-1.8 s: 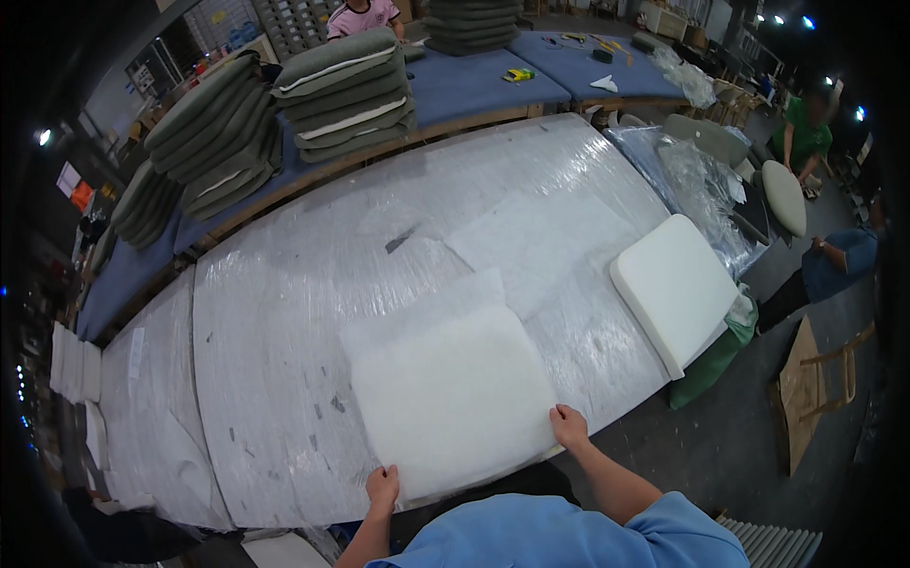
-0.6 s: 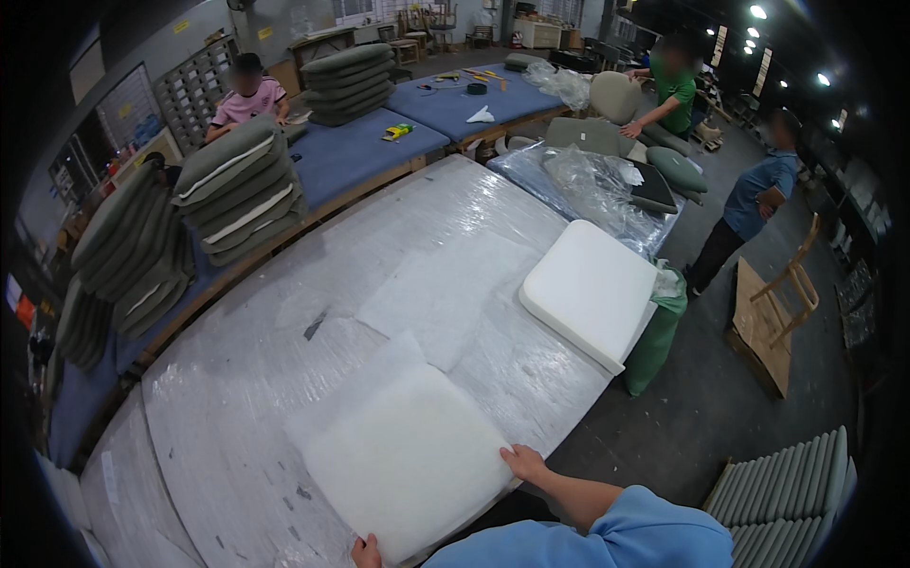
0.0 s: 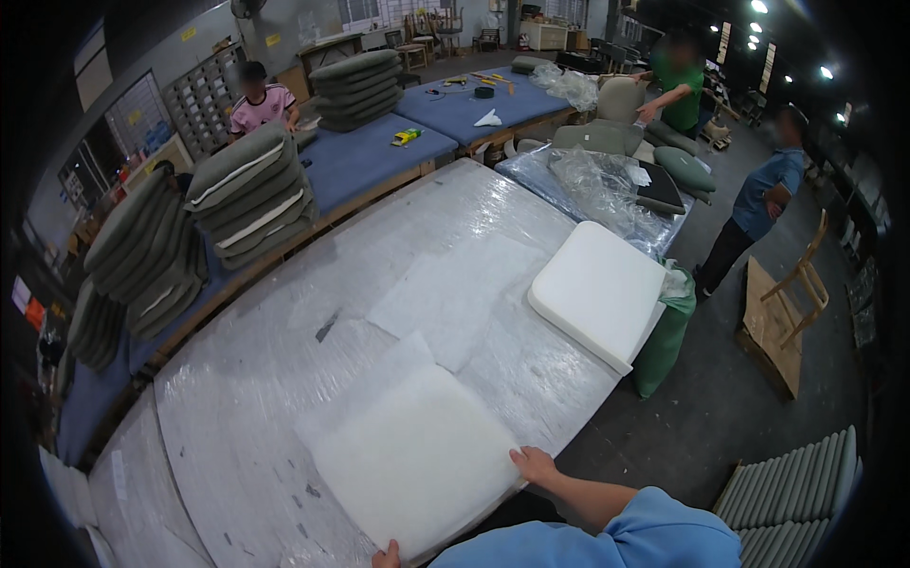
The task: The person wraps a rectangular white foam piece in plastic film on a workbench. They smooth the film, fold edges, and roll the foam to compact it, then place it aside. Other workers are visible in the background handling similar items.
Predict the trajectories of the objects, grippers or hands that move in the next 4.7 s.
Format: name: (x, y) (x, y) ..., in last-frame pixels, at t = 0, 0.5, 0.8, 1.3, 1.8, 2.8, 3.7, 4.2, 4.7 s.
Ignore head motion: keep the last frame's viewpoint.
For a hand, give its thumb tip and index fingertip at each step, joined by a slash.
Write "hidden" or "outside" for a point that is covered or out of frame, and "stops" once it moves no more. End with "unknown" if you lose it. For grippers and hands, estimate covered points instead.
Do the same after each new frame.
white foam cushion wrapped in thin white sheet: (417, 460) (416, 459) (415, 461) (416, 461) (411, 458) (388, 415) (402, 446) (397, 463) (406, 473)
left hand: (394, 534)/(389, 542) (391, 540)/(406, 553) (383, 538)/(390, 544) (361, 528)/(373, 539) (319, 473)/(334, 479) (257, 462)/(276, 443) (293, 481)/(283, 461) (302, 492)/(285, 460) (315, 498)/(299, 475)
right hand: (511, 443)/(519, 448) (514, 439)/(519, 453) (511, 438)/(517, 447) (515, 415)/(522, 430) (455, 382)/(464, 394) (493, 384)/(495, 369) (511, 414)/(509, 388) (441, 474)/(423, 354) (378, 451)/(389, 437)

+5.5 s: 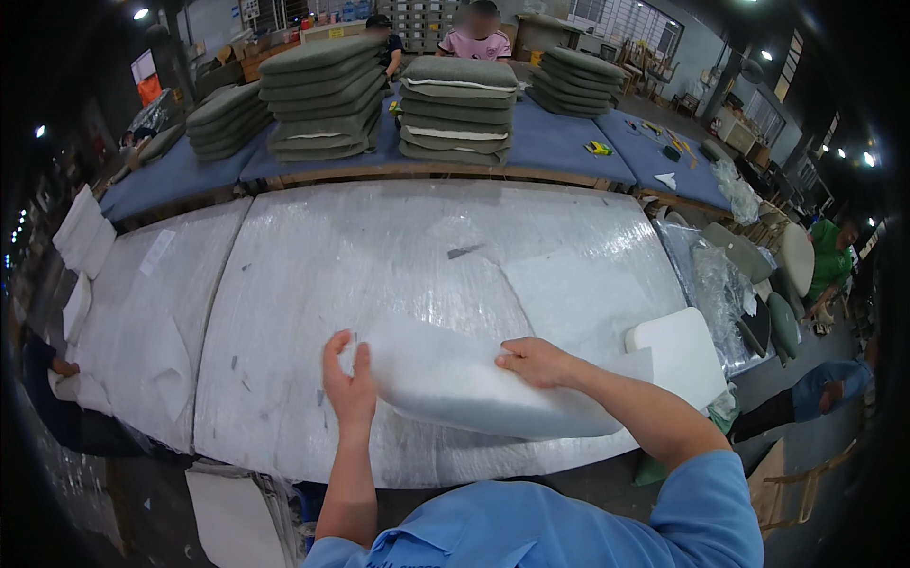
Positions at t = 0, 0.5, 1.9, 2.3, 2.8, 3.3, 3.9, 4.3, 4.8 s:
white foam cushion wrapped in thin white sheet: (481, 386) (521, 405) (480, 399) (492, 382) (482, 388) (496, 396) (504, 383) (501, 385) (484, 383)
left hand: (369, 344)/(362, 336) (515, 391)/(507, 347) (462, 426)/(459, 410) (463, 400)/(469, 379) (421, 372)/(425, 357) (451, 329)/(424, 303) (495, 354)/(467, 325) (514, 367)/(478, 336) (498, 375)/(464, 340)
right hand: (498, 361)/(507, 367) (505, 368)/(499, 360) (490, 374)/(486, 390) (507, 348)/(492, 366) (499, 367)/(486, 383) (502, 362)/(491, 378) (505, 355)/(493, 369) (498, 362)/(490, 378) (453, 303)/(444, 330)

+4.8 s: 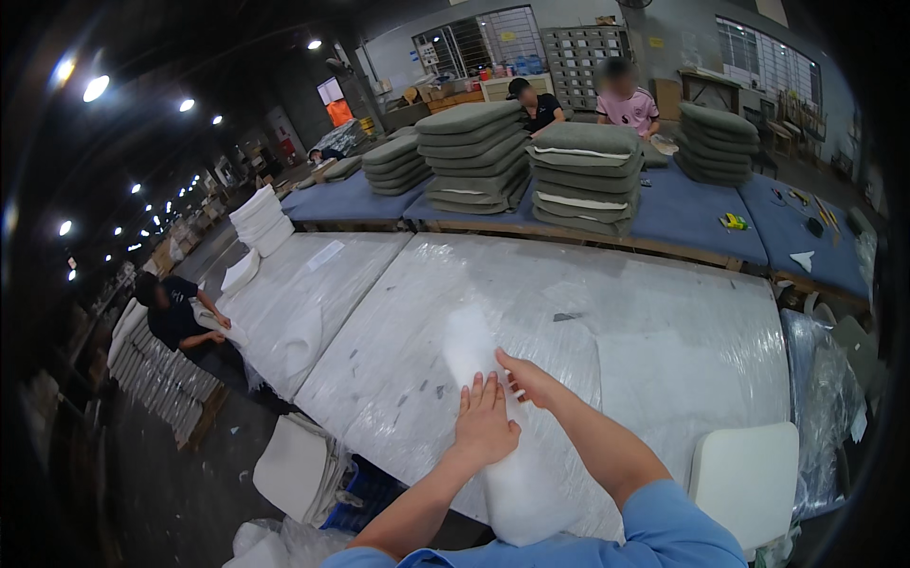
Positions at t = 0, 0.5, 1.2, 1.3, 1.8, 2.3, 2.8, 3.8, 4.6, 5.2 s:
white foam cushion wrapped in thin white sheet: (503, 426) (501, 431) (514, 445) (512, 444) (499, 440) (501, 432) (498, 431) (505, 430) (504, 434) (496, 442)
left hand: (511, 421)/(495, 382) (509, 421)/(494, 384) (513, 415)/(504, 378) (505, 414)/(490, 377) (502, 425)/(484, 386) (505, 417)/(493, 377) (498, 414)/(488, 374) (521, 454)/(515, 413) (512, 457)/(505, 414) (474, 384)/(450, 356)
right hand: (500, 349)/(498, 373) (475, 347)/(471, 360) (509, 397)/(507, 409) (506, 398)/(506, 410) (501, 402)/(501, 422) (510, 419)/(516, 429) (521, 427)/(522, 436) (521, 451)/(522, 465) (532, 392)/(528, 399) (487, 373)/(485, 390)

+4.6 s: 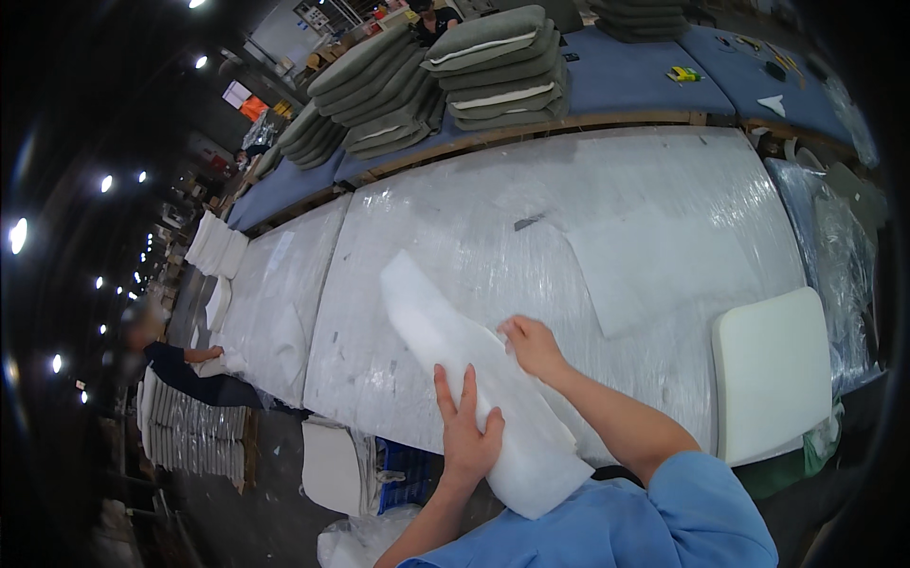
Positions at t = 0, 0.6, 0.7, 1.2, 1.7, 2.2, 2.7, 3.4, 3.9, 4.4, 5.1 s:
white foam cushion wrapped in thin white sheet: (483, 386) (480, 395) (482, 398) (488, 388) (482, 391) (488, 406) (478, 405) (479, 419) (492, 405) (485, 419) (489, 415)
left hand: (495, 413)/(471, 369) (432, 343)/(398, 321) (445, 331)/(414, 306) (452, 324)/(427, 291) (446, 335)/(418, 304) (423, 314)/(407, 296) (417, 317)/(400, 296) (416, 323)/(407, 304) (428, 304)/(419, 284) (409, 319)/(401, 302) (416, 310)/(406, 294)
right hand: (501, 328)/(502, 335) (445, 324)/(453, 339) (448, 327)/(456, 342) (485, 342)/(492, 344) (445, 280)/(444, 306) (425, 305)/(437, 323) (488, 353)/(496, 357) (425, 306)/(436, 322) (486, 304)/(485, 311) (445, 328)/(452, 338) (464, 322)/(460, 314)

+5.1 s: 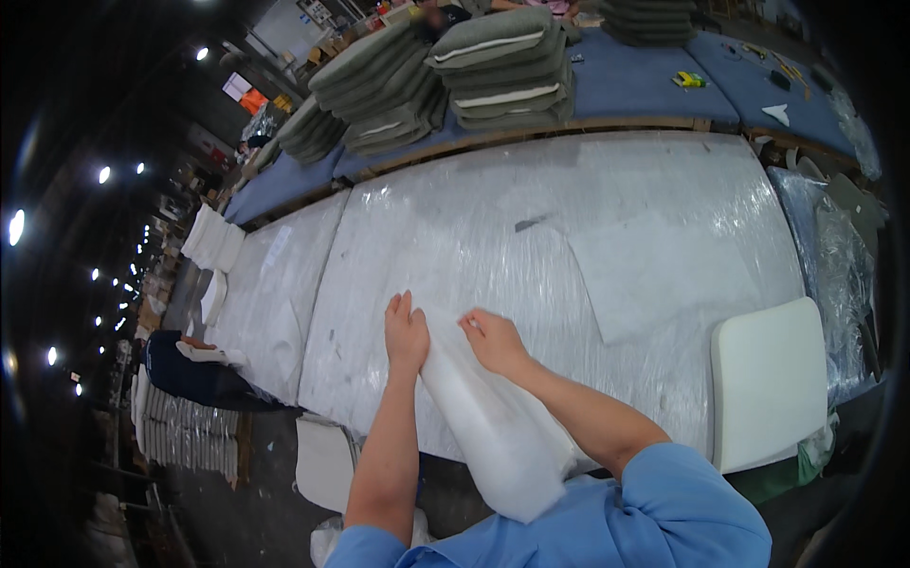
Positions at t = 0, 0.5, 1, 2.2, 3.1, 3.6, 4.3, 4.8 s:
white foam cushion wrapped in thin white sheet: (488, 419) (490, 418) (492, 415) (486, 400) (482, 408) (479, 399) (484, 414) (488, 420)
left hand: (416, 311)/(406, 293) (416, 308)/(405, 290) (419, 303)/(405, 285) (543, 466)/(534, 427) (533, 475)/(520, 435) (496, 458)/(468, 421) (500, 457)/(473, 417) (510, 447)/(506, 410)
right hand: (465, 324)/(461, 316) (467, 357)/(458, 344) (490, 376)/(489, 366) (545, 423)/(550, 428) (519, 417)/(513, 432) (502, 439)/(517, 453) (520, 396)/(520, 396) (584, 444)/(581, 454)

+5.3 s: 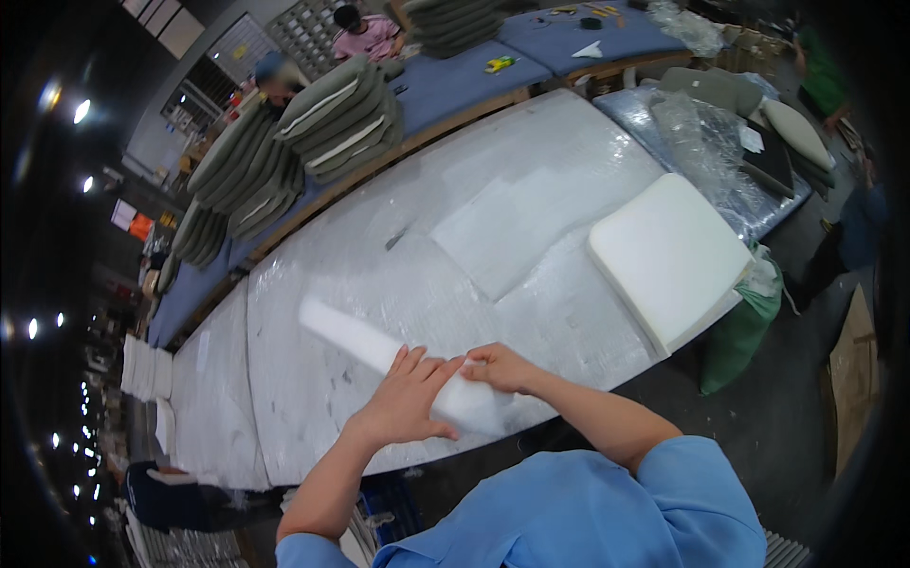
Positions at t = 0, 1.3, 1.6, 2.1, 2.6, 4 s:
white foam cushion wrapped in thin white sheet: (412, 369) (411, 367) (373, 379) (362, 384) (344, 389) (382, 413)
left hand: (453, 429)/(459, 358) (340, 378)/(326, 358) (328, 413)/(321, 371) (310, 403)/(342, 357) (309, 371)/(321, 356) (346, 421)/(319, 396)
right hand: (457, 369)/(461, 375) (411, 363)/(422, 352) (376, 370)/(384, 349) (363, 367)/(357, 338) (293, 408)/(313, 366) (351, 397)/(386, 388)

